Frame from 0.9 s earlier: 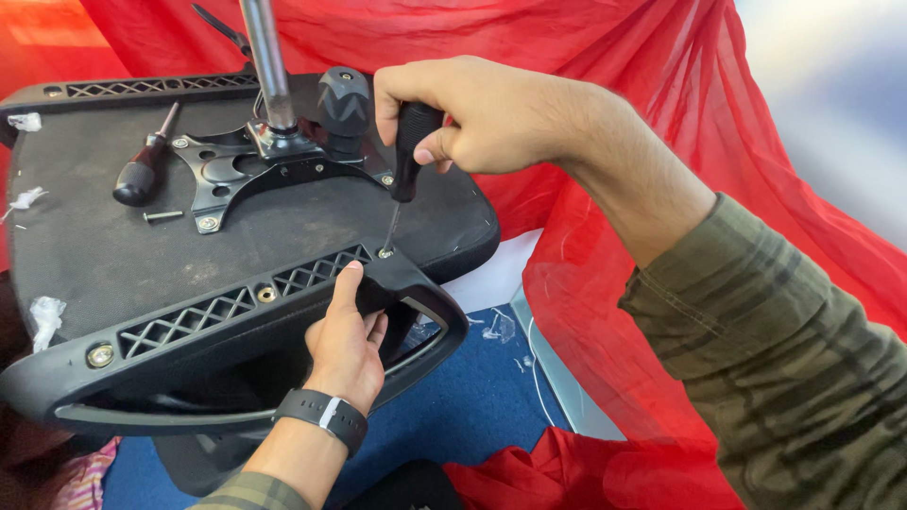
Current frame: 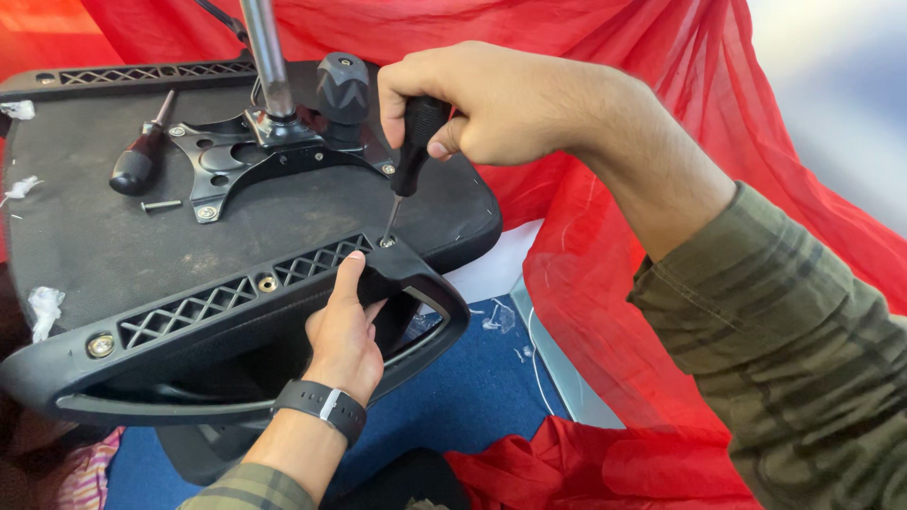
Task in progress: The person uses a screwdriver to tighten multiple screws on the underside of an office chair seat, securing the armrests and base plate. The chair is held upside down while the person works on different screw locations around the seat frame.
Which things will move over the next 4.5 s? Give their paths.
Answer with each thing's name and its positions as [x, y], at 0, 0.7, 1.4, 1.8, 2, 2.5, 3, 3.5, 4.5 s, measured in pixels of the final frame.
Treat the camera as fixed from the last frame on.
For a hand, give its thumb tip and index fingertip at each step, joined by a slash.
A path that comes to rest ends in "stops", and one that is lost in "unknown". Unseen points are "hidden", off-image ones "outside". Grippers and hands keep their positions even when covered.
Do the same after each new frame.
black-handled screwdriver: [410, 162] [407, 154] [401, 155] [329, 163] [314, 172] [302, 129] [326, 131] [382, 153] [326, 217]
long silver screw: [162, 205] [162, 205] [162, 205] [162, 205] [162, 205] [162, 205] [162, 205] [154, 206] [286, 252]
left hand: [357, 257]/[364, 268] [356, 260]/[365, 269] [356, 264]/[377, 291] [129, 231]/[119, 237] [90, 282]/[48, 318] [110, 293]/[83, 330] [135, 270]/[87, 259] [154, 227]/[147, 202] [296, 233]/[295, 251]
right hand: [438, 152]/[403, 133] [398, 143]/[417, 108] [379, 146]/[398, 87] [304, 141]/[324, 94] [288, 159]/[303, 107] [290, 101]/[315, 85] [295, 71]/[316, 72] [347, 75]/[353, 106] [292, 260]/[304, 238]

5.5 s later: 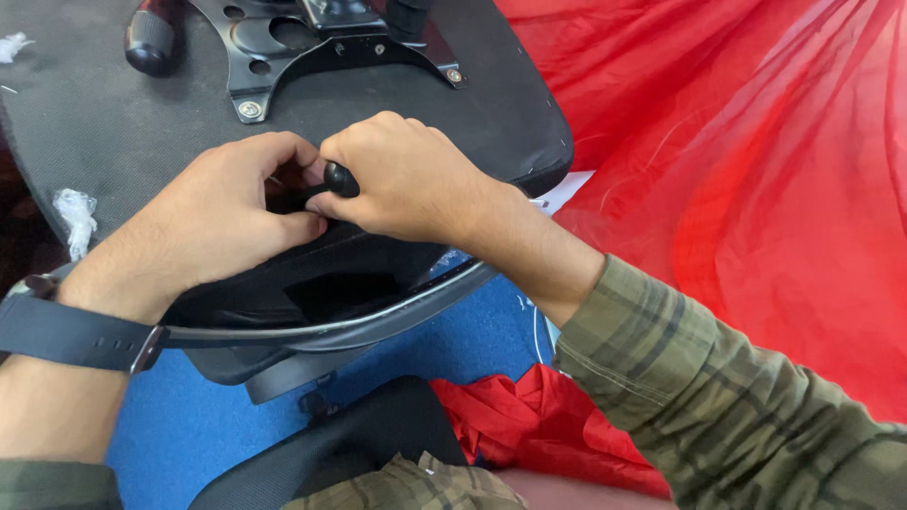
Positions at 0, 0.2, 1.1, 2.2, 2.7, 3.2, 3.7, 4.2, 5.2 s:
black-handled screwdriver: [340, 180] [348, 174] [361, 65] [344, 73] [351, 75] [348, 81] [353, 79] [345, 77] [390, 61]
left hand: [325, 226]/[320, 182] [329, 233]/[321, 183] [331, 217]/[319, 198] [328, 217]/[320, 193] [333, 221]/[319, 204] [335, 222]/[324, 203] [336, 226]/[328, 204] [340, 228]/[328, 209] [323, 225]/[329, 195]
right hand: [319, 202]/[332, 179] [308, 208]/[346, 178] outside outside outside outside outside outside [410, 21]/[427, 24]

